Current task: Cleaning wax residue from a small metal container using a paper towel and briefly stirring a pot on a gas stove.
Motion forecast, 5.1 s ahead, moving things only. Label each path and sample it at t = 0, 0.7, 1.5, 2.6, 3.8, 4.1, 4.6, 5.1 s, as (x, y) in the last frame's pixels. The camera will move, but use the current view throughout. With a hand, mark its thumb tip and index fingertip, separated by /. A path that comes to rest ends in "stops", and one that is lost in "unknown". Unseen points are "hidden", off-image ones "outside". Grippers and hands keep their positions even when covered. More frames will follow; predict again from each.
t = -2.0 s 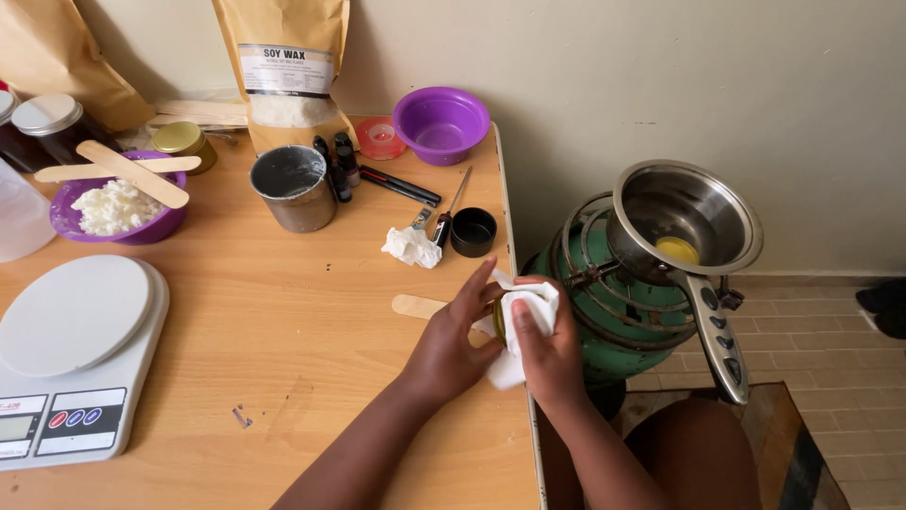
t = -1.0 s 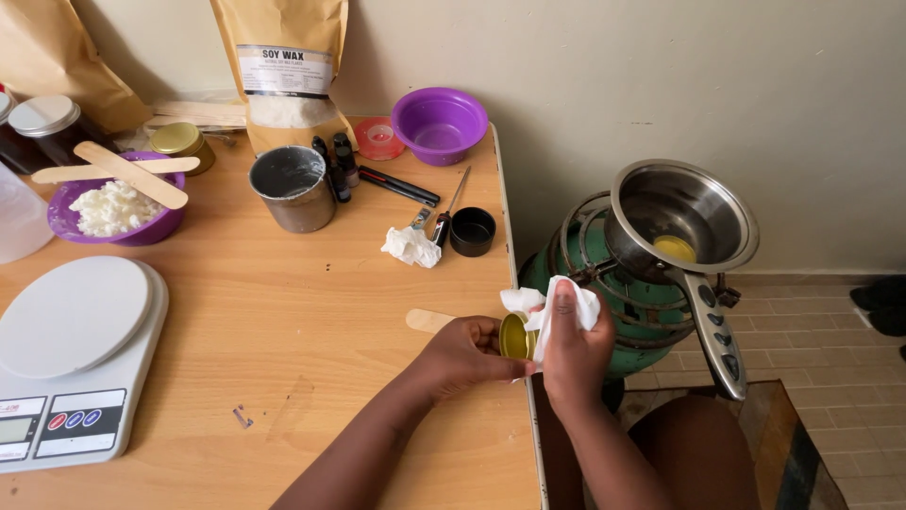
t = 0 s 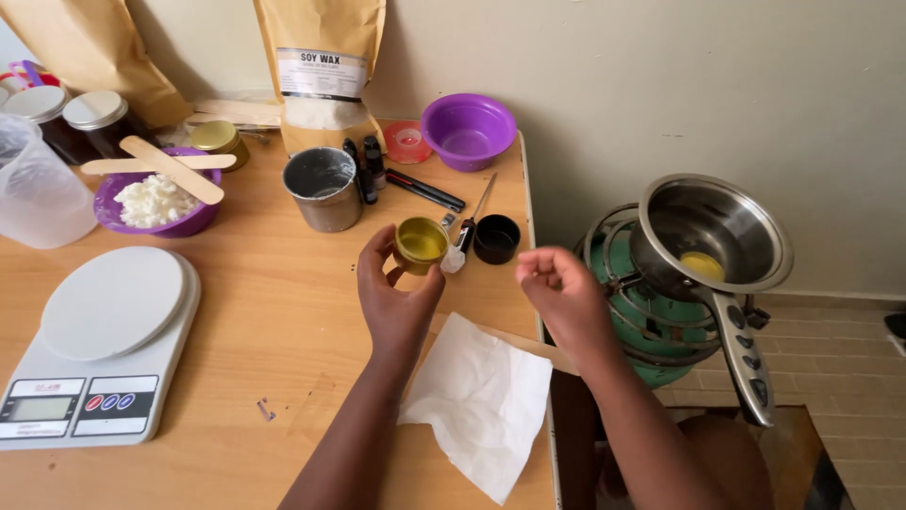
small open gold tin: (420, 245) (386, 244) (362, 227) (449, 238) (443, 207) (436, 204) stops
white paper towel sheet: (478, 401) (478, 401) (478, 401) (478, 401) (478, 401) (478, 401) (495, 377) (383, 347)
crumpled white tissue: (450, 259) (428, 250) (323, 321) (342, 293) stops
small black tin: (495, 238) (495, 238) (495, 238) (498, 231) (485, 216) (477, 214) stops
wooden stirring stick: (527, 348) (527, 348) (527, 348) (527, 348) (527, 348) (527, 348) (532, 352) (753, 312)
blue lighter: (447, 222) (447, 222) (361, 272) (368, 258) stops
digital probe thermometer: (466, 234) (464, 227) (374, 275) (379, 269) stops
left hand: (438, 273)/(393, 228) (408, 259)/(359, 229) (390, 243)/(325, 227) (462, 254)/(422, 212) (459, 259)/(448, 227) (446, 250)/(436, 224) (556, 442)/(505, 362) (440, 386)/(382, 324)
right hand: (523, 281)/(519, 259) (443, 263)/(444, 226) (382, 293)/(372, 272) (498, 257)/(524, 201) (492, 253)/(497, 217) (486, 267)/(492, 210) (576, 365)/(574, 380) (813, 399)/(799, 383)

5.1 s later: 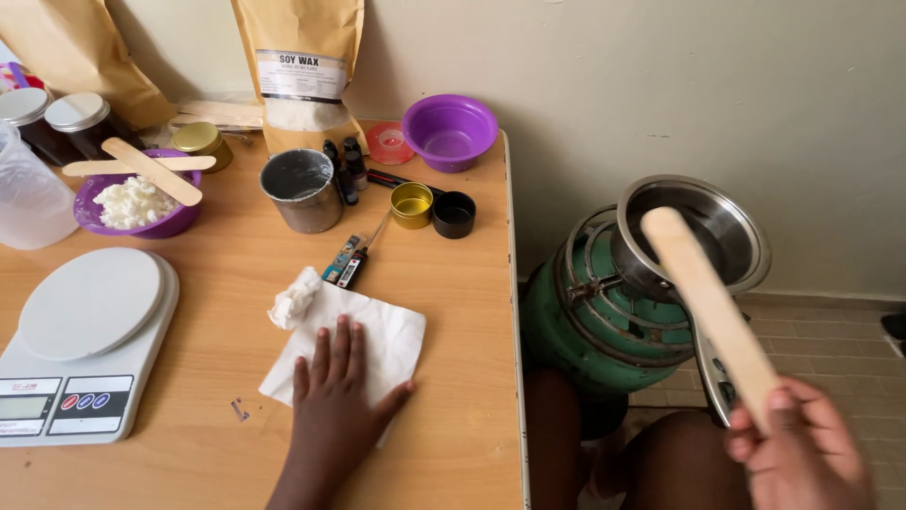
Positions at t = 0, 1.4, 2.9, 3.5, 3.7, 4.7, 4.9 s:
wooden stirring stick: (715, 315) (731, 253) (707, 244) (707, 257) (707, 262) stops
left hand: (412, 386)/(354, 324) (454, 305)/(395, 273) stops
right hand: (775, 401)/(764, 385) (810, 237)/(790, 240) (765, 245)/(744, 244) (783, 290)/(773, 279) (777, 299)/(768, 289) (763, 311)/(762, 302) (764, 311)/(760, 303)

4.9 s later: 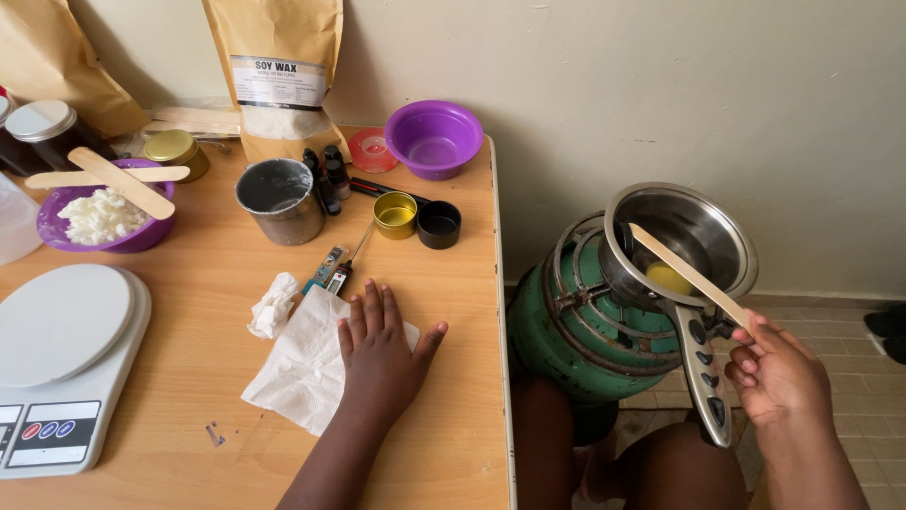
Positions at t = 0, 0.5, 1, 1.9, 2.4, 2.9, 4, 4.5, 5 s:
white paper towel sheet: (317, 360) (317, 360) (315, 358) (398, 290) (441, 312) (430, 322) (395, 319) (373, 324) (401, 321)
wooden stirring stick: (691, 276) (700, 270) (735, 259) (753, 268) (681, 285) (488, 326) (430, 392) stops
round black lid: hidden (637, 232) (675, 204) (699, 202) (616, 224) (425, 288) (413, 281) (416, 287) (429, 294)
left hand: (442, 322)/(381, 285) (447, 340)/(390, 293) (398, 339)/(386, 337) (321, 276)/(344, 250) (380, 289)/(401, 271) (370, 281)/(398, 268) (335, 272)/(407, 256) (351, 260)/(417, 252) (410, 277)/(401, 254)
right hand: (749, 322)/(745, 314) (753, 322)/(751, 321) (776, 318)/(771, 309) (778, 330)/(775, 317) (722, 376)/(713, 347) (567, 363)/(551, 353) (469, 323)/(477, 293) (432, 306)/(449, 265) (445, 300)/(454, 285)

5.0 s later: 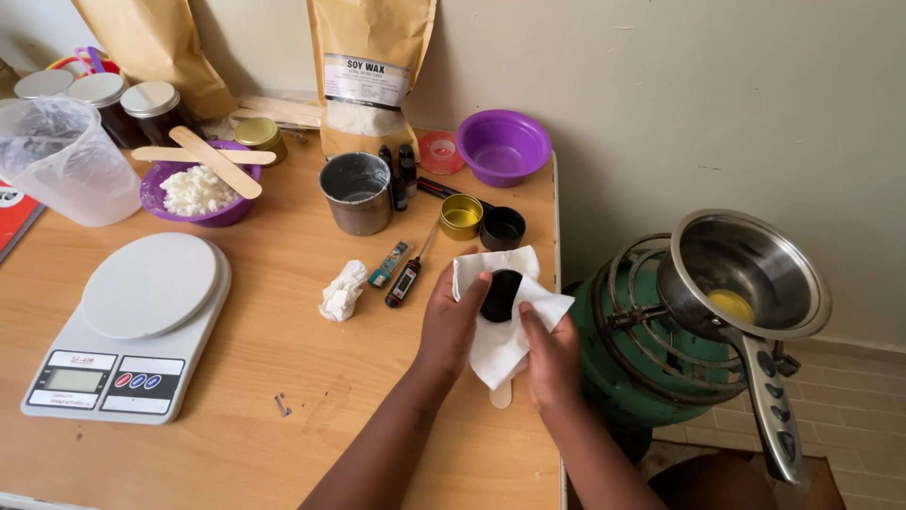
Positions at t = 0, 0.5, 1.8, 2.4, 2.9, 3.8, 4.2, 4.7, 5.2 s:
crumpled white tissue: (344, 290) (344, 290) (343, 294) (502, 207) (529, 260) (500, 285) (501, 279) (475, 305) (497, 319)
round black lid: (500, 295) (498, 293) (431, 257) (453, 264) (478, 277) (476, 303) (481, 304) (479, 308) (480, 316)
left hand: (487, 277)/(475, 253) (487, 331)/(502, 262) (465, 281)/(394, 221) (480, 294)/(423, 225) (460, 290)/(469, 262) (454, 278)/(484, 272) (457, 279)/(479, 273) (462, 282)/(484, 282) (472, 289)/(496, 293)
right hand: (516, 302)/(523, 290) (523, 297)/(531, 281) (402, 285)/(404, 240) (497, 225)/(510, 199) (537, 268)/(542, 246) (504, 292)/(513, 279) (502, 284)/(517, 292) (480, 307)/(472, 289) (503, 308)/(483, 302)

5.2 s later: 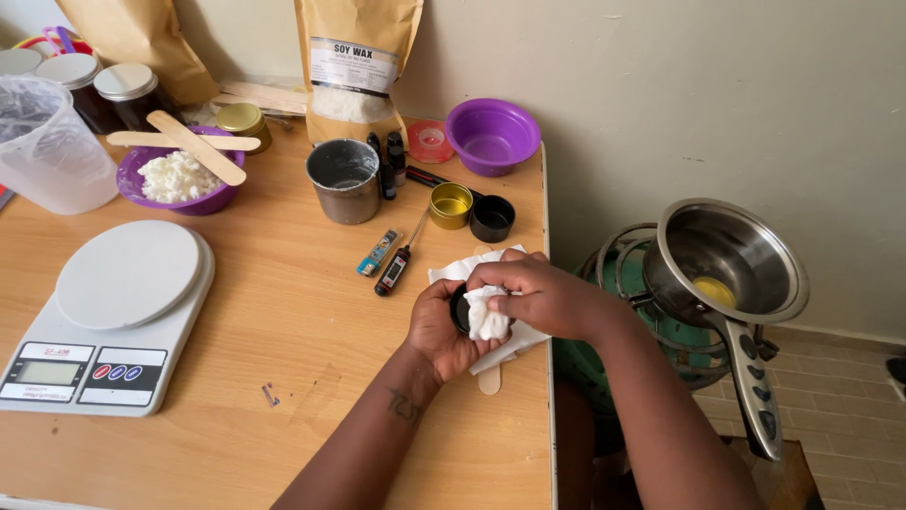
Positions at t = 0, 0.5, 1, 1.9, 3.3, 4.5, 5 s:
crumpled white tissue: (487, 312) (472, 299) (470, 301) (461, 292) (563, 268) (540, 295) (482, 347)
left hand: (461, 281)/(486, 286) (452, 272)/(481, 271) (450, 279)/(475, 278) (443, 279)/(464, 279) (463, 276)/(490, 286) (419, 263)/(466, 274) (460, 266)/(479, 285)
right hand: (493, 300)/(473, 294) (481, 316)/(476, 286) (482, 310)/(471, 297) (451, 305)/(478, 294) (575, 280)/(564, 249) (554, 300)/(540, 280) (514, 343)/(459, 332)

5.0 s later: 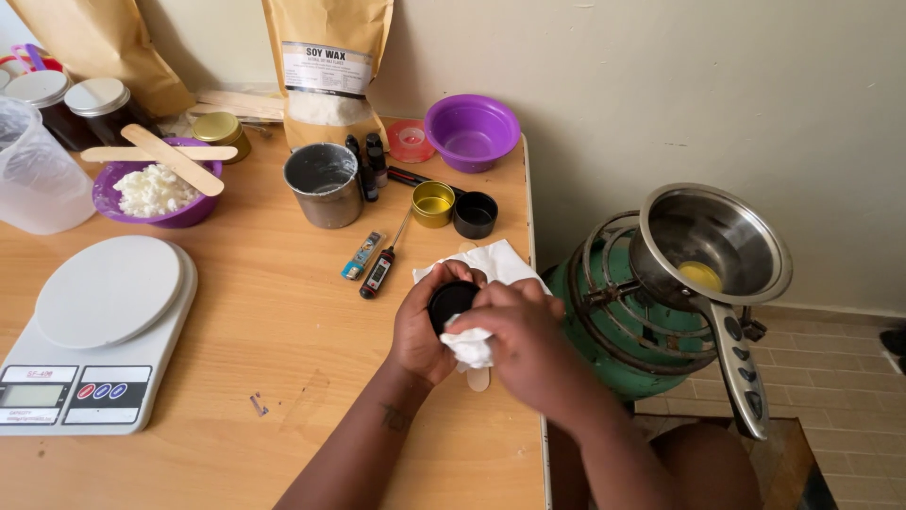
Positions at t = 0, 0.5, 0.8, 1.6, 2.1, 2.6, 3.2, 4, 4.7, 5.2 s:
crumpled white tissue: (469, 344) (495, 301) (466, 314) (454, 319) (434, 312) (488, 294) (485, 297) (452, 317) (455, 314) (458, 312)
round black lid: (454, 306) (458, 293) (455, 300) (441, 304) (446, 336) (445, 304) (449, 310) (460, 303) (450, 309) (445, 322)
left hand: (443, 264)/(463, 283) (424, 257)/(446, 262) (428, 260)/(475, 262) (389, 256)/(460, 251) (416, 264)/(489, 274) (395, 252)/(470, 254) (403, 263)/(465, 266) (373, 277)/(481, 285) (373, 278)/(463, 259) (387, 276)/(467, 263)
right hand: (501, 338)/(445, 330) (491, 315)/(490, 289) (477, 313)/(472, 288) (464, 330)/(451, 314) (450, 327)/(418, 312) (505, 298)/(477, 275) (497, 304)/(478, 276) (465, 348)/(435, 317) (499, 328)/(464, 313) (485, 336)/(453, 312)

